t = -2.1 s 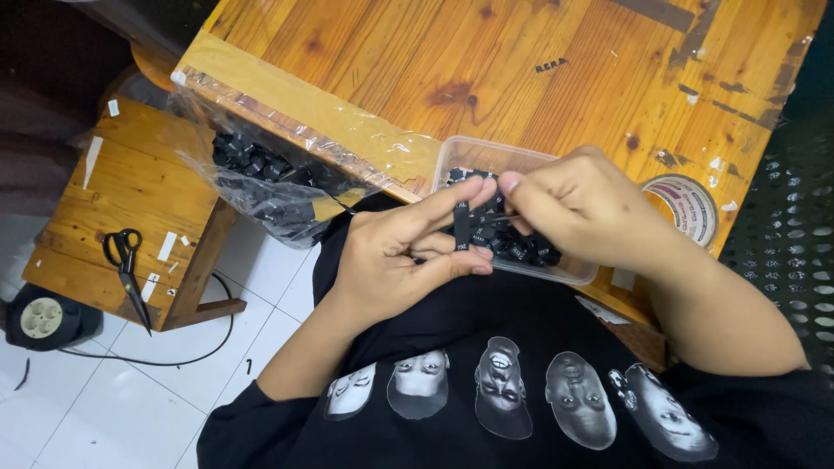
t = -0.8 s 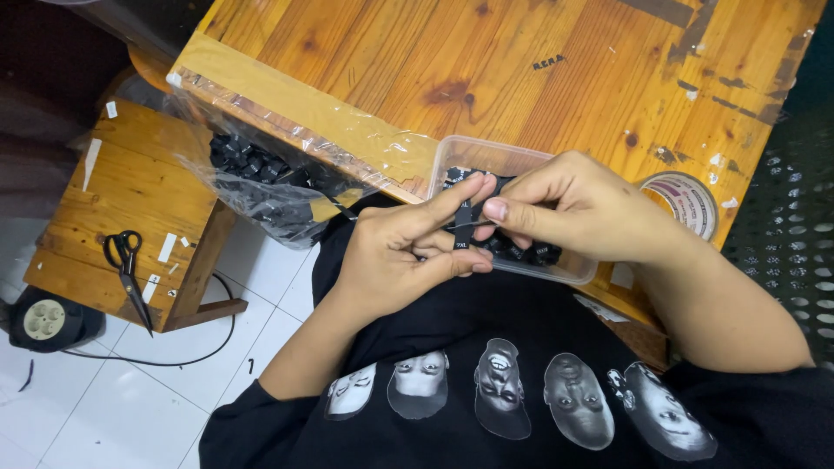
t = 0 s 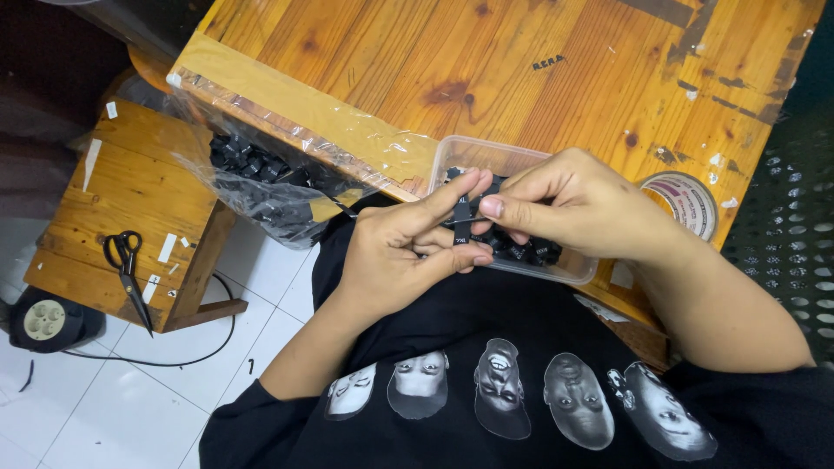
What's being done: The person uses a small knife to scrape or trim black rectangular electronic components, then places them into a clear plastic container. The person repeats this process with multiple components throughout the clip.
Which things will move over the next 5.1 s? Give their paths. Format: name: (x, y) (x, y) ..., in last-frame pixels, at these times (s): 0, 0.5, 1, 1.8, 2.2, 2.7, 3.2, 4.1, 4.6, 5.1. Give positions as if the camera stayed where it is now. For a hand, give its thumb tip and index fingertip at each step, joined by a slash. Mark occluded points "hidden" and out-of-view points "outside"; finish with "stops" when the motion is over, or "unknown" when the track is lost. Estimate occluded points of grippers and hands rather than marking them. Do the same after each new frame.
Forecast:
small black thread snips: (474, 219) (473, 215) (469, 215) (497, 176) (506, 206) (526, 174) (534, 164) (475, 216) stops
black size-label ribbon: (461, 223) (462, 219) (463, 222) (450, 254) (461, 236) (477, 220) (465, 233) (463, 223) stops
left hand: (485, 254)/(474, 178) (485, 248)/(470, 172) (488, 247)/(473, 173) (484, 273)/(442, 140) (484, 249)/(410, 123) (487, 260)/(468, 207) (487, 263)/(484, 208) (486, 255)/(482, 187) stops
right hand: (486, 213)/(500, 247) (484, 206)/(491, 242) (480, 207)/(477, 236) (501, 165)/(485, 189) (472, 231)/(464, 221) (490, 195)/(482, 186) (557, 139)/(505, 176) (487, 211)/(472, 235) (488, 211)/(472, 232) (487, 210)/(468, 230)

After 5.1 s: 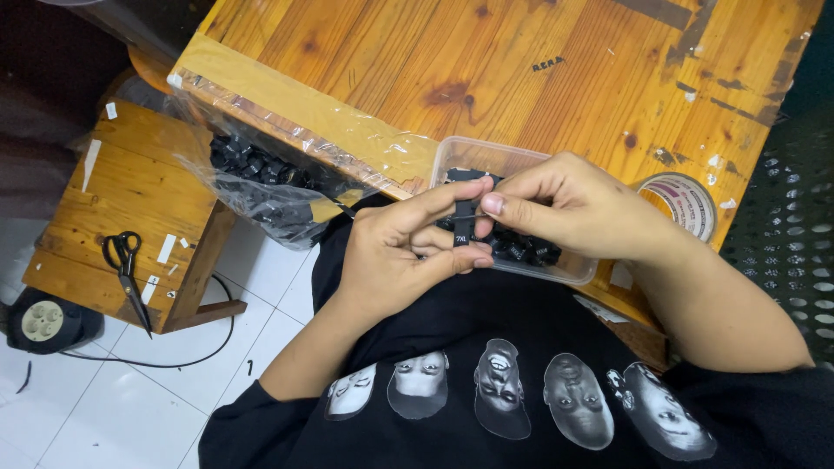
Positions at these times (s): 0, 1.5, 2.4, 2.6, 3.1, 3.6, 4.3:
small black thread snips: (476, 216) (513, 193) (517, 178) (523, 160) (476, 217) (474, 213) (486, 196)
left hand: (490, 253)/(483, 183) (484, 256)/(429, 135) (493, 268)/(493, 216) (490, 264)/(485, 206) (476, 251)/(468, 190) (482, 245)/(472, 186) (484, 247)/(470, 177)
right hand: (487, 211)/(468, 230) (484, 216)/(471, 201) (486, 197)/(475, 186) (505, 171)/(486, 179) (483, 211)/(473, 238) (486, 206)/(471, 235) (497, 188)/(477, 216)

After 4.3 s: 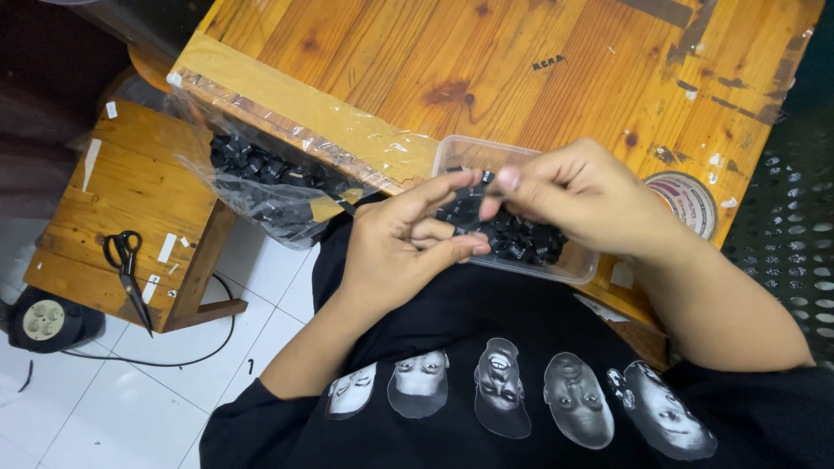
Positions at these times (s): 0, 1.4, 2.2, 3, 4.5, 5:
small black thread snips: (487, 195) (524, 180) (481, 209) (475, 210) (546, 159) (537, 162)
black size-label ribbon: (461, 231) (474, 236) (460, 219) (459, 216) (477, 213) (475, 231)
left hand: (485, 246)/(471, 176) (494, 269)/(494, 218) (482, 243)/(474, 188) (480, 235)/(472, 186) (483, 245)/(429, 139) (492, 261)/(494, 205)
right hand: (499, 187)/(478, 215) (487, 195)/(481, 200) (490, 203)/(475, 233) (486, 207)/(468, 225) (497, 184)/(498, 187) (503, 180)/(492, 173)

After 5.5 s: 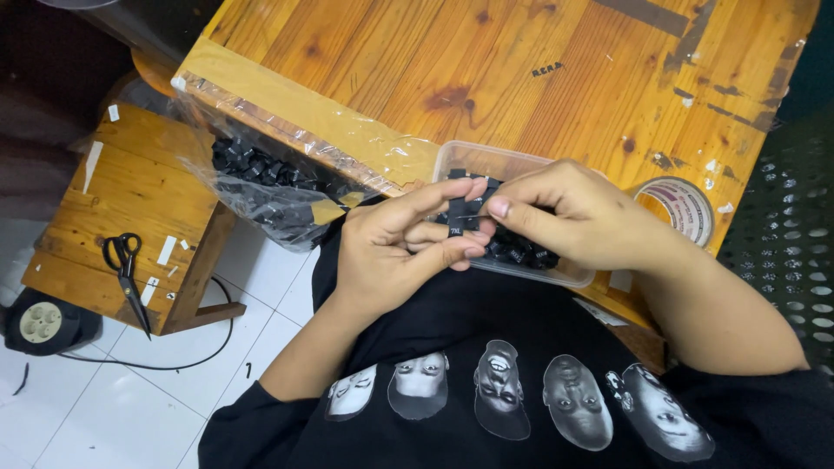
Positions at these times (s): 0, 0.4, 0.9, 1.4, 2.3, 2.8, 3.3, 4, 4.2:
small black thread snips: (480, 216) (477, 219) (475, 218) (474, 218) (506, 188) (523, 181) (533, 170) (479, 210) (478, 209)
black size-label ribbon: (456, 219) (461, 221) (461, 218) (463, 218) (463, 226) (473, 214) (473, 231) (457, 215) (456, 216)
left hand: (475, 242)/(470, 185) (479, 247)/(475, 189) (472, 239)/(473, 187) (475, 239)/(473, 187) (480, 242)/(439, 139) (477, 244)/(462, 174) (482, 248)/(490, 209) (471, 235)/(469, 187) (473, 239)/(471, 189)
right hand: (491, 210)/(480, 244) (485, 216)/(477, 245) (487, 216)/(477, 242) (487, 217)/(472, 241) (480, 229)/(472, 205) (493, 203)/(483, 189) (496, 183)/(493, 194) (488, 203)/(473, 238) (489, 203)/(477, 234)

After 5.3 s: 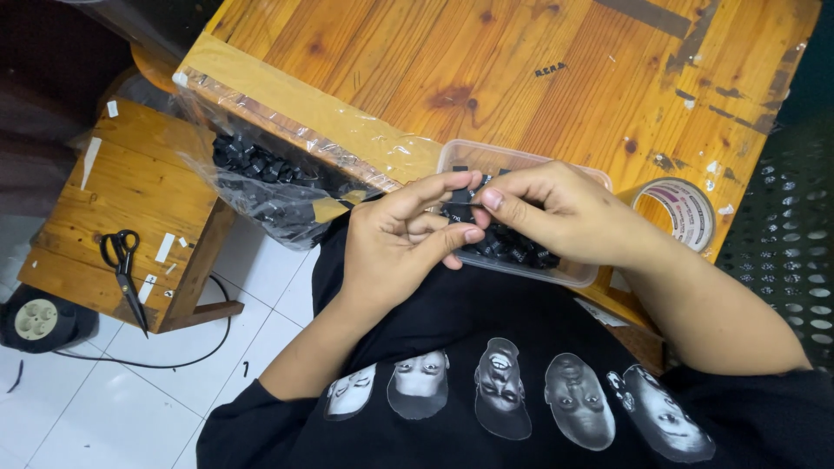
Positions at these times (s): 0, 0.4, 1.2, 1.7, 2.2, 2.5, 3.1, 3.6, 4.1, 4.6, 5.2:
small black thread snips: (472, 205) (472, 204) (502, 175) (506, 190) (523, 179) (525, 180) (570, 162) (547, 177) (544, 148) (483, 226) (479, 227)
black size-label ribbon: (459, 208) (459, 208) (462, 234) (462, 235) (469, 228) (467, 229) (494, 221) (484, 226) (473, 235) (454, 228) (460, 230)
left hand: (475, 231)/(470, 178) (474, 229)/(468, 178) (472, 254)/(454, 172) (478, 244)/(444, 140) (484, 241)/(454, 149) (485, 243)/(460, 153) (490, 273)/(482, 207) (480, 256)/(475, 190) (487, 261)/(498, 208) (474, 259)/(471, 192) (474, 258)/(473, 197)
right hand: (483, 203)/(478, 233) (482, 202)/(472, 229) (518, 164)/(492, 192) (467, 227)/(504, 215) (479, 206)/(515, 202) (474, 220)/(527, 206) (510, 181)/(554, 191) (493, 194)/(535, 195) (511, 170)/(535, 183) (497, 215)/(515, 252) (484, 205)/(500, 254)

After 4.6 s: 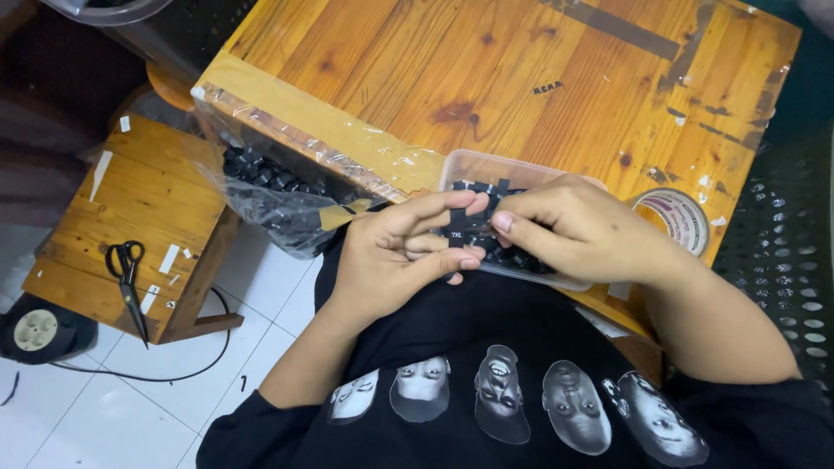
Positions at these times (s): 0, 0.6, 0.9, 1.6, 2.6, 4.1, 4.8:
small black thread snips: (485, 228) (481, 229) (484, 230) (485, 229) (483, 224) (482, 228) (510, 189)
black size-label ribbon: (457, 229) (463, 232) (465, 233) (467, 235) (467, 234) (464, 241) (453, 248)
left hand: (477, 259)/(473, 195) (476, 259)/(476, 200) (473, 258)/(474, 204) (477, 264)/(479, 208) (477, 261)/(478, 205) (475, 266)/(479, 208) (472, 270)/(454, 188)
right hand: (498, 217)/(515, 253) (485, 207)/(501, 255) (489, 204)/(502, 257) (488, 203)/(500, 261) (482, 203)/(498, 255) (477, 211)/(523, 258) (513, 157)/(528, 224)

